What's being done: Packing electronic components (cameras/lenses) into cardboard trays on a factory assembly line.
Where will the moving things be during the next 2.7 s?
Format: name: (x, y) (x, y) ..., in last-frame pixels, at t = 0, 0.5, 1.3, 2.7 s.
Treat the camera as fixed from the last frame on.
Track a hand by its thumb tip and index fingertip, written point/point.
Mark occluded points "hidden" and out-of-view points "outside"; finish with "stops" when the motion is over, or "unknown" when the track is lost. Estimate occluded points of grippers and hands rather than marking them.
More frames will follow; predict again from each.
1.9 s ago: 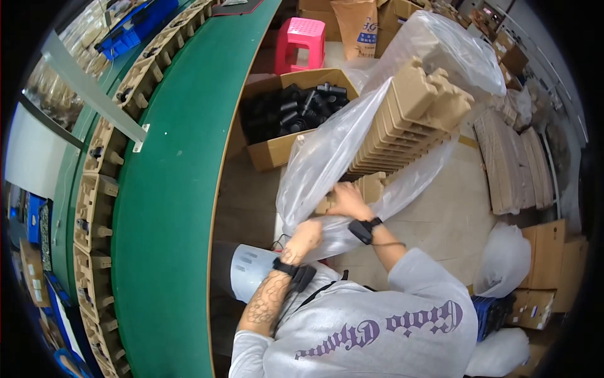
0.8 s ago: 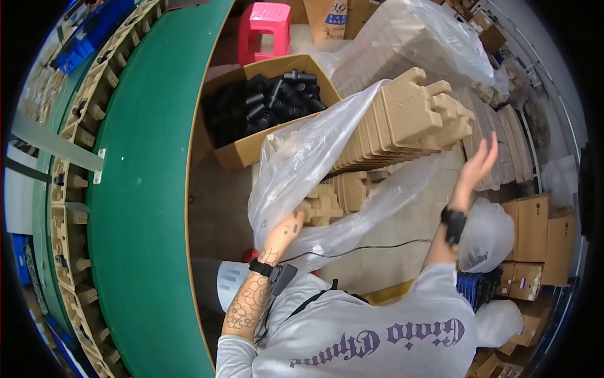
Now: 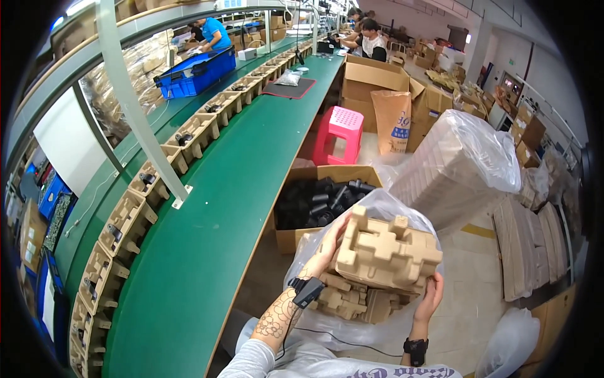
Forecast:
stack of cardboard trays: (387, 253) (393, 295) (383, 322) (166, 279)
left hand: (344, 220)/(351, 217) (344, 262)/(357, 267) (344, 302)/(351, 291) (301, 335)/(263, 300)
right hand: (431, 281)/(430, 270) (446, 286)/(435, 276) (457, 232)/(448, 230) (94, 188)/(95, 176)

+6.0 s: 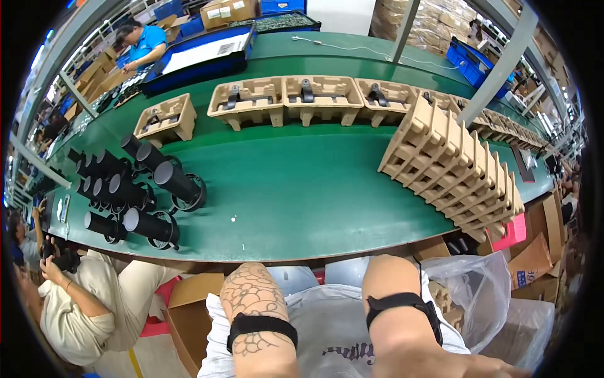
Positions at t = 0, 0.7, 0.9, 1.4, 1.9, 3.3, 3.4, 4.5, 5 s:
stack of cardboard trays: (451, 168) (451, 168) (451, 168) (450, 173) (441, 158) (425, 195) (422, 190) (399, 178) (362, 163)

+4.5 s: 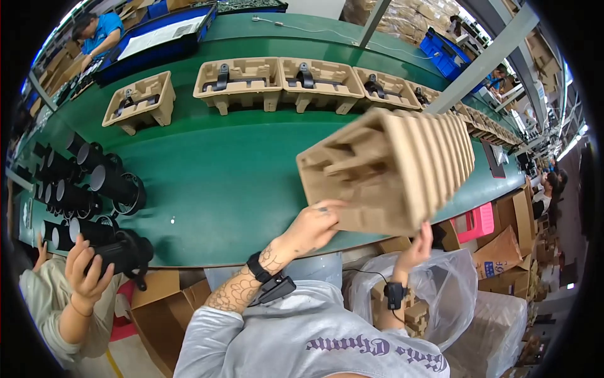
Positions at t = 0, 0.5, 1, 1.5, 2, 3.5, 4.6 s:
stack of cardboard trays: (392, 170) (368, 156) (364, 151) (386, 139) (397, 148) (425, 149) (425, 149)
molded cardboard tray: hidden hidden hidden (179, 149) (162, 148) (149, 146) (149, 146)
molded cardboard tray: hidden hidden hidden hidden hidden (296, 135) (206, 239)
molded cardboard tray: hidden hidden hidden hidden hidden (348, 157) (275, 148)
left hand: (338, 226)/(336, 220) (273, 182)/(281, 172) (298, 137)/(295, 141) (264, 121)/(260, 123) (217, 129)/(199, 132) (323, 124)/(321, 115) (268, 259)/(266, 231)
right hand: (422, 235)/(423, 222) (402, 126)/(409, 99) (345, 117)/(353, 95) (369, 98)/(380, 88) (402, 111)/(407, 95) (358, 182)/(380, 115) (319, 181)/(333, 138)

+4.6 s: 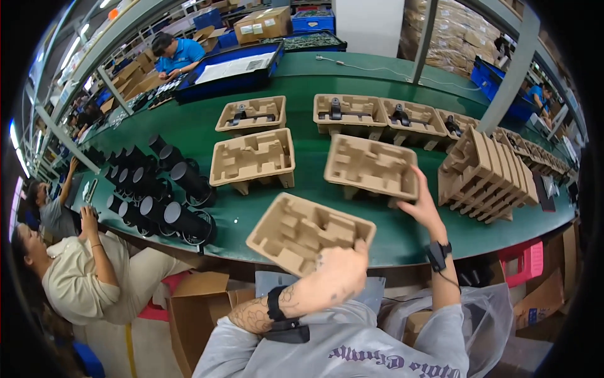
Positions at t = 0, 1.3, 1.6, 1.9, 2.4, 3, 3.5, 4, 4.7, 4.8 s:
stack of cardboard trays: (486, 177) (484, 178) (484, 179) (490, 178) (488, 176) (487, 178) (500, 187) (490, 176) (497, 182) (491, 179)
molded cardboard tray: (310, 236) (288, 183) stops
molded cardboard tray: (372, 166) (340, 147) stops
molded cardboard tray: hidden hidden hidden hidden (426, 186) (385, 196) stops
molded cardboard tray: hidden hidden hidden hidden hidden hidden (469, 163) (410, 141) (406, 146) (406, 146)
left hand: (356, 268)/(356, 242) (329, 116)/(323, 119) (389, 118)/(379, 118) (478, 141)/(472, 148) (462, 212)/(461, 186) (440, 197)/(418, 194) (468, 137)/(467, 142) (444, 151)/(435, 153) (472, 170)/(466, 178) (482, 172)/(477, 181)
right hand: (401, 204)/(414, 165) (501, 160)/(505, 154) (498, 159)/(500, 152) (497, 152)/(500, 147) (504, 157)/(504, 150) (498, 155)/(500, 148) (499, 155)/(500, 150) (496, 151)/(497, 145) (492, 163)/(495, 154) (493, 160)/(497, 153)

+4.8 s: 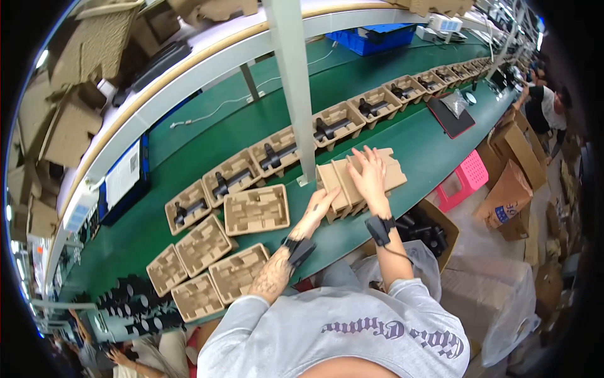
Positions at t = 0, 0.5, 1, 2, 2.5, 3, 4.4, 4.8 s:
stack of cardboard trays: (359, 182) (369, 182) (367, 184) (352, 204) (386, 200) (418, 222) hidden hidden
molded cardboard tray: hidden (312, 241) (291, 251) (289, 258) stops
molded cardboard tray: hidden hidden hidden hidden hidden (330, 188) (314, 194) (314, 194)
molded cardboard tray: hidden hidden hidden hidden hidden hidden (416, 179) (388, 155)
left hand: (338, 190)/(341, 193) (338, 242)/(330, 240) (333, 240)/(319, 233) (333, 194)/(335, 187) (363, 177)/(366, 173) (362, 178)/(352, 175) (400, 244)/(392, 230) (386, 262)/(386, 240)
right hand: (352, 166)/(358, 152) (360, 164)/(364, 153) (358, 165)/(363, 153) (384, 223)/(361, 178) (412, 228)/(410, 178) (424, 255)/(438, 210) (433, 208)/(443, 188) (408, 170)/(418, 158)

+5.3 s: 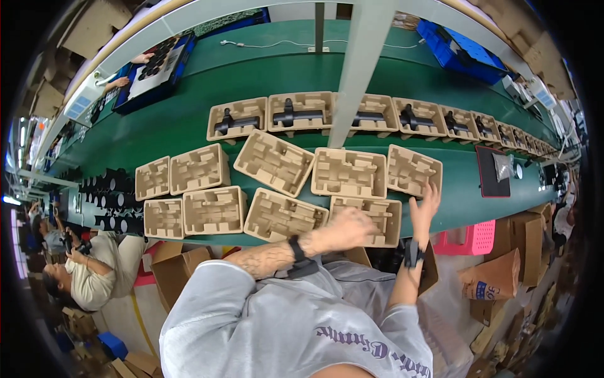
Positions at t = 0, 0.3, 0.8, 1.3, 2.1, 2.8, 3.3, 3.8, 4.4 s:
molded cardboard tray: (213, 210) (213, 210) (213, 210) (208, 220) (197, 218) stops
molded cardboard tray: (274, 163) (276, 162) (276, 173) (267, 175) stops
molded cardboard tray: (366, 221) (362, 222) (355, 222) (349, 224) (287, 229) stops
black cylindrical lens unit: (132, 226) (132, 226) (132, 226) (132, 226) (144, 211) (129, 237) (153, 214) (133, 219) (133, 219)
black cylindrical lens unit: (128, 201) (128, 201) (128, 201) (128, 201) (128, 201) (128, 201) (128, 201) (140, 197) (167, 176)
left hand: (359, 231)/(367, 220) (299, 199)/(292, 192) (317, 196)/(305, 197) (221, 231)/(225, 219) (147, 235)/(148, 238) (133, 229)/(134, 225) (171, 222)/(168, 203) (126, 213)/(121, 209) (112, 224)/(106, 210)
right hand: (415, 201)/(427, 186) (395, 221)/(406, 212) (342, 221)/(354, 201) (327, 215)/(326, 202) (146, 232)/(141, 218) (151, 248)/(142, 228) (167, 214)/(164, 204) (141, 196)/(133, 191) (165, 164)/(178, 159)

